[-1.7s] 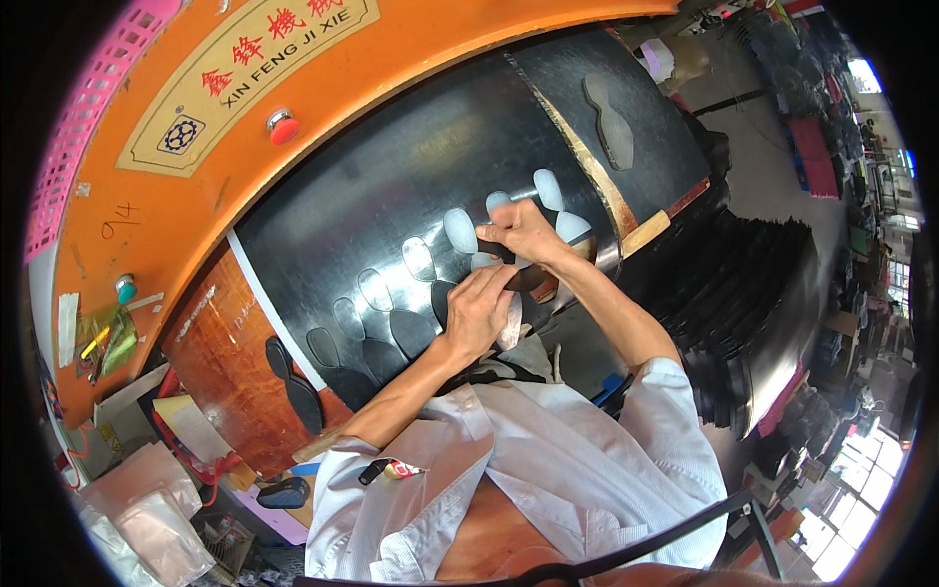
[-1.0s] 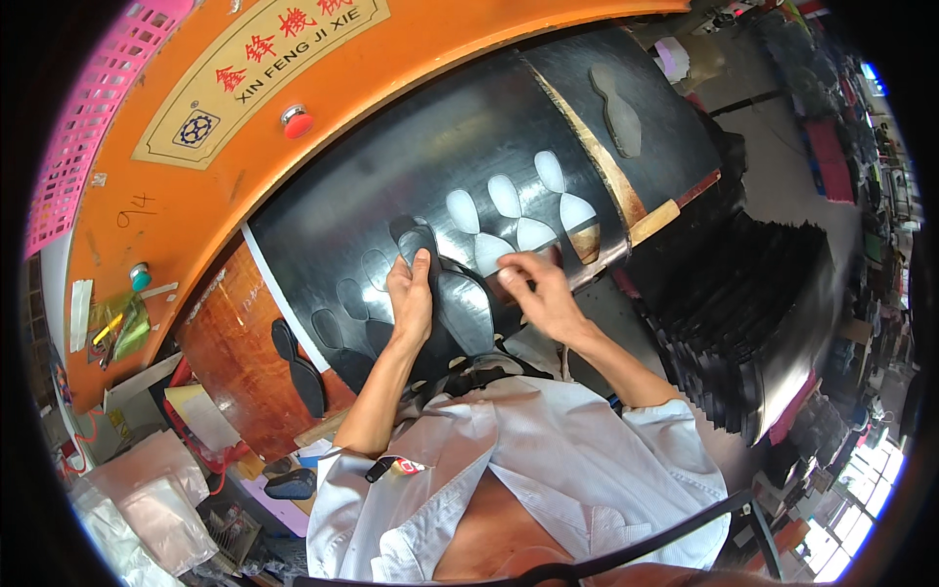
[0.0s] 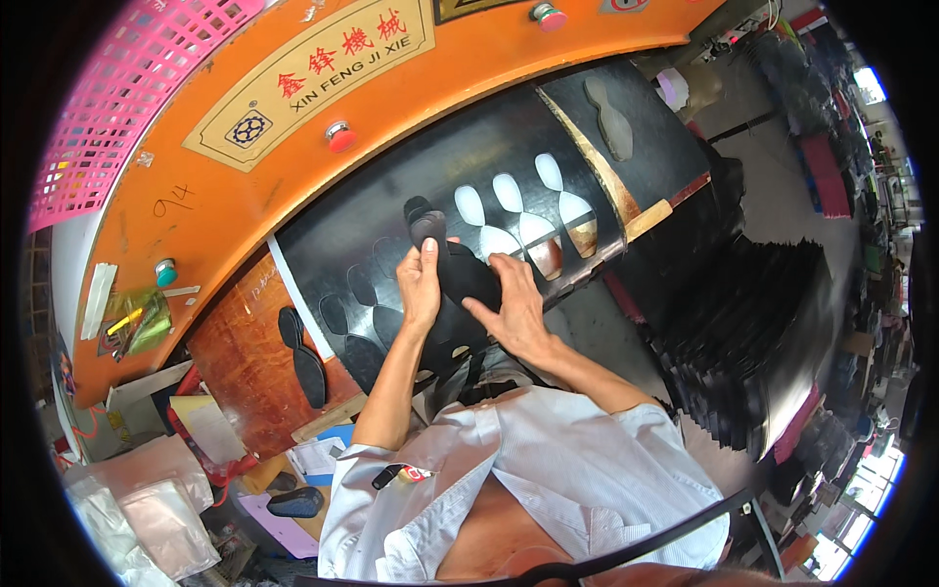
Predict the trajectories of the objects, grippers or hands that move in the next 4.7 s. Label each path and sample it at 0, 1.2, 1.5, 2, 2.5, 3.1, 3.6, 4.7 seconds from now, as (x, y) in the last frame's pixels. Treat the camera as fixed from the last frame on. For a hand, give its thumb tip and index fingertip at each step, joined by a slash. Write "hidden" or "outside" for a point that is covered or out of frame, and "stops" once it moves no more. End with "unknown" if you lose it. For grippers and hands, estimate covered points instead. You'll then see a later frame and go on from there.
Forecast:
stack of black cut soles: (450, 267) (427, 224) (425, 271) (444, 277) (455, 272) (408, 213) (416, 291) (390, 326)
black rubber sheet with cutouts: (433, 183) (433, 183) (433, 183) (433, 183) (433, 183) (420, 189) (428, 188) (410, 202)
left hand: (431, 238)/(452, 244) (442, 216)/(447, 228) (402, 241)/(419, 252) (426, 290)/(415, 261) (451, 308)/(461, 263) (431, 244)/(434, 222) (405, 314)/(430, 279) (383, 360)/(399, 315)
right hand: (471, 300)/(494, 259) (414, 246)/(412, 188) (449, 282)/(447, 288) (460, 306)/(478, 313) (481, 295)/(481, 300) (497, 269)/(497, 289) (443, 319)/(442, 313) (413, 352)/(409, 350)

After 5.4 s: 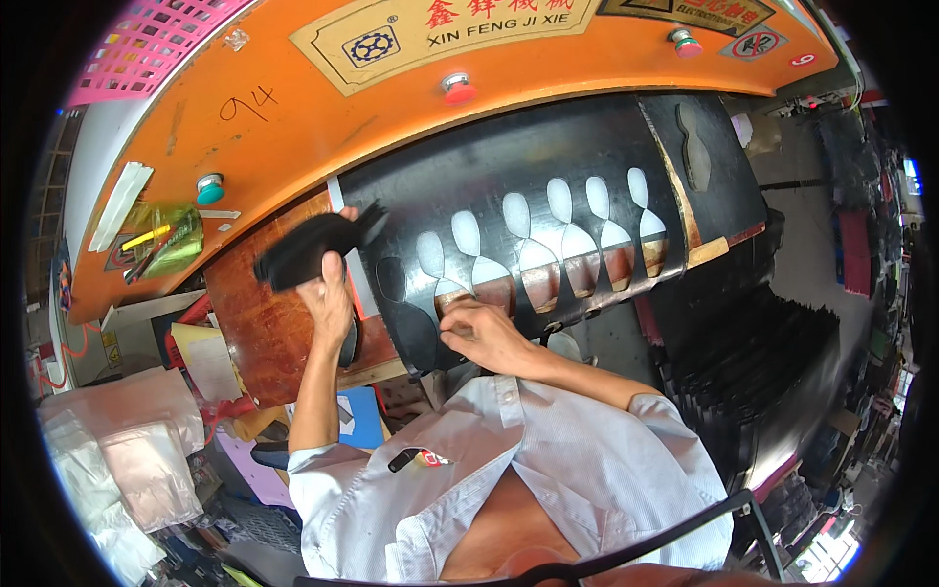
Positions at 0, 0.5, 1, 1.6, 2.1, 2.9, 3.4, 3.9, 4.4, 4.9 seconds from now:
stack of black cut soles: (315, 245) (409, 315) (348, 268) (473, 292) (453, 242) (458, 230) (361, 269) (334, 303) (342, 296) (333, 313)
left hand: (337, 252)/(347, 222) (403, 358)/(422, 305) (364, 287)/(368, 273) (470, 324)/(470, 285) (440, 232)/(435, 218) (442, 226)/(436, 205) (385, 286)/(371, 279) (361, 317)/(319, 305) (381, 303)/(334, 300) (389, 318)/(354, 318)
right hand: (448, 338)/(450, 330) (437, 338)/(428, 338) (436, 323)/(432, 329) (463, 271)/(459, 276) (481, 252)/(471, 225) (474, 241)/(467, 213) (363, 247)/(366, 240) (360, 269)/(325, 261) (361, 255)/(331, 255) (377, 214)/(354, 197)

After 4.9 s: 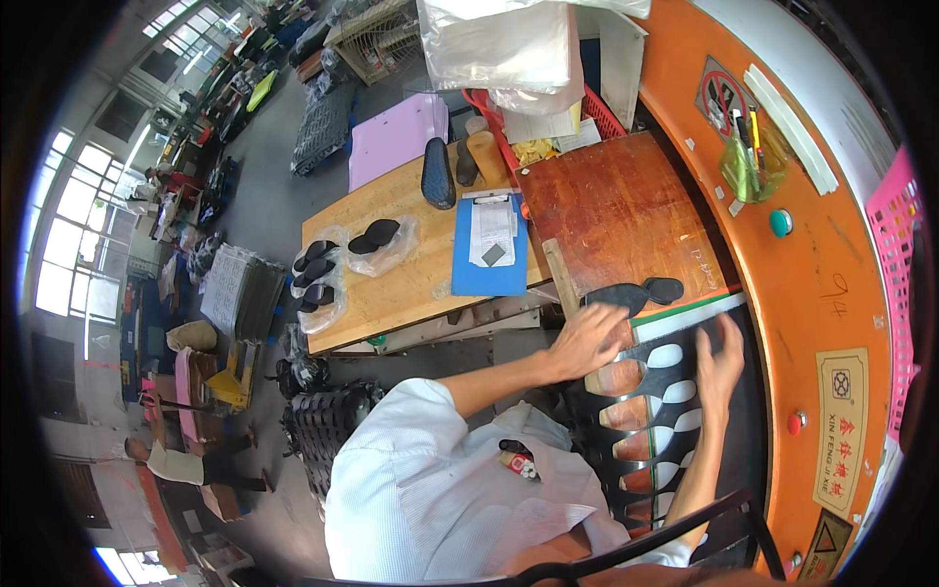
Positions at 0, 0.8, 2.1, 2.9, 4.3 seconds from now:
grey sole-shaped cutting die: hidden (714, 574) (723, 372) (746, 341) (746, 341)
black rubber sheet with cutouts: (690, 426) (706, 428) (693, 451) (720, 429) (733, 429)
reddish wooden sliding table: (616, 220) (616, 220) (616, 220) (639, 219) (667, 232)
left hand: (617, 345)/(622, 311) (610, 334)/(599, 345) (580, 365)/(574, 368) (630, 343)/(625, 344) (661, 332)/(655, 332)
right hand: (704, 342)/(720, 322) (691, 569)/(704, 579) (670, 379)/(699, 381) (731, 434)/(738, 438) (674, 488)/(686, 492)

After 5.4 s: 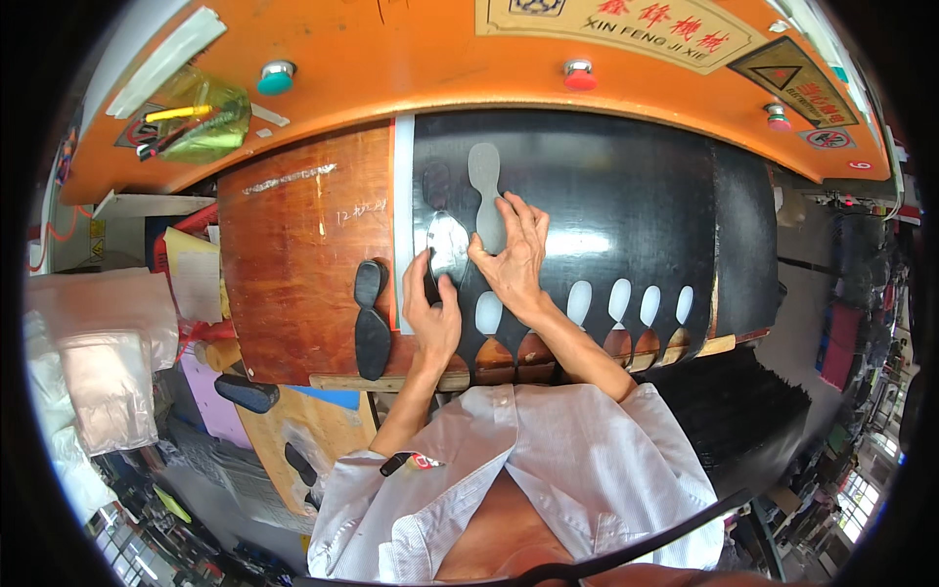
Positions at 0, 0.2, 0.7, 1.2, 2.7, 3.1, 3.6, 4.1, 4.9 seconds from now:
grey sole-shaped cutting die: (487, 197) (489, 183) (495, 121) hidden (565, 205) (546, 196) (539, 186) (533, 181) (524, 171)
black rubber sheet with cutouts: (565, 235) (565, 235) (554, 180) (554, 147) (565, 252) (576, 230) (581, 213) stops
reddish wooden sliding table: (301, 264) (301, 264) (265, 245) (262, 217) (310, 246) stops
black cut sole piece: hidden hidden hidden hidden (535, 184) (535, 184) (535, 184) (496, 186) (499, 178)
left hand: (443, 281)/(428, 258) (448, 321)/(445, 311) (479, 223)/(452, 222) (473, 173)/(457, 184) (473, 363)/(459, 376) (471, 345)/(458, 361) (469, 278)/(472, 280) (476, 226)/(482, 235) (486, 310)/(476, 301)
right hand: (476, 240)/(501, 201) (494, 210)/(513, 180) (764, 121)/(759, 114) (635, 182)/(644, 170) (552, 253)/(577, 221) (540, 233)/(563, 203) (545, 215)/(555, 192) (541, 208)/(549, 188) (524, 214)/(550, 180)

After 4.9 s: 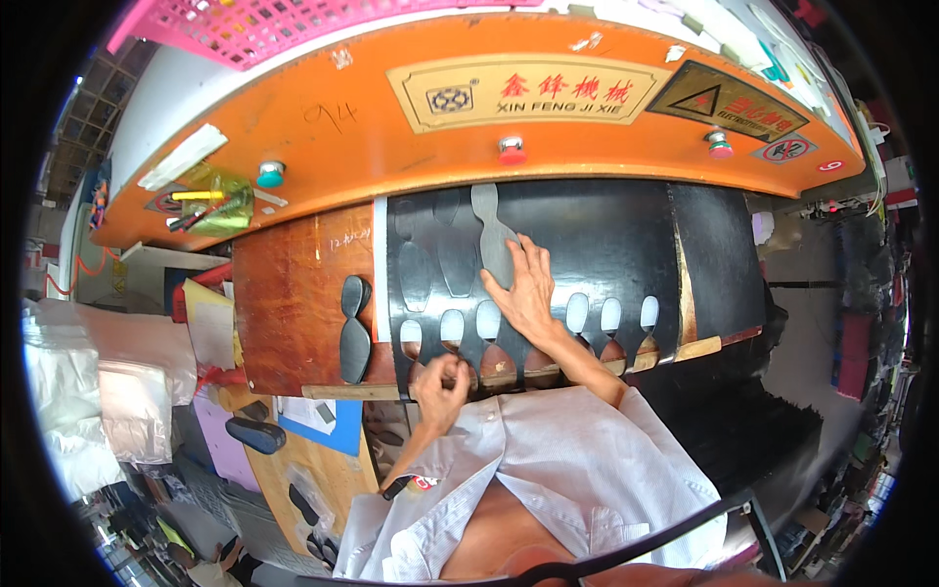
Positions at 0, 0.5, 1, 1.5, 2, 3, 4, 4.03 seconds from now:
grey sole-shaped cutting die: (493, 235) (490, 197) hidden hidden hidden (484, 244) (528, 229) (529, 227)
black rubber sheet with cutouts: (543, 264) (536, 231) (537, 209) (531, 203) (533, 201) (545, 270) (534, 275) (532, 277)
reddish wooden sliding table: (298, 301) (290, 279) (305, 262) (288, 259) (279, 272) (298, 301) stops
left hand: (462, 362)/(453, 354) (461, 295)/(455, 294) (445, 243)/(438, 257) (446, 230)/(440, 242) (447, 228)/(439, 242) (478, 275)/(471, 246) (495, 363)/(489, 351) (495, 354)/(488, 343)
right hand: (491, 275)/(513, 243) (717, 156)/(709, 163) (673, 225)/(675, 230) (696, 143)/(696, 151) (658, 216)/(660, 224) (475, 287)/(501, 250) (537, 263)/(557, 234) (548, 250)/(567, 226)

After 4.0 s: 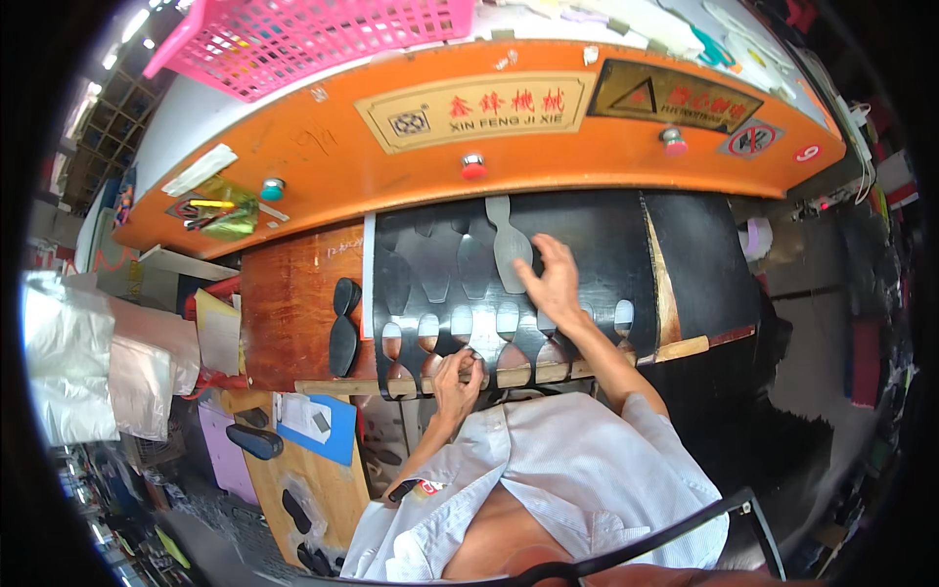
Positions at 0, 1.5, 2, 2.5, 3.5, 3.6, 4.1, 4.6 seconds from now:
grey sole-shaped cutting die: (508, 242) (504, 211) (505, 273) (565, 287) (539, 203) stops
black rubber sheet with cutouts: (506, 286) (511, 261) (520, 286) (520, 286) (517, 237) (516, 230) (514, 223) (517, 261)
reddish wooden sliding table: (296, 305) (290, 292) (301, 316) (301, 316) (287, 283) (284, 275) (283, 278) (294, 297)
left hand: (476, 363)/(469, 352) (476, 300)/(471, 306) (481, 324)/(477, 315) (489, 333)/(490, 316) (470, 283)/(460, 279) (467, 267)/(457, 264) (463, 254)/(455, 256) (476, 302)/(465, 297)
right hand: (522, 261)/(540, 239) (636, 281)/(648, 280) (495, 314)/(521, 279) (556, 322)/(577, 294) (649, 156)/(657, 158) (648, 176)/(655, 175) (630, 241)/(636, 245) (630, 272)/(645, 265)

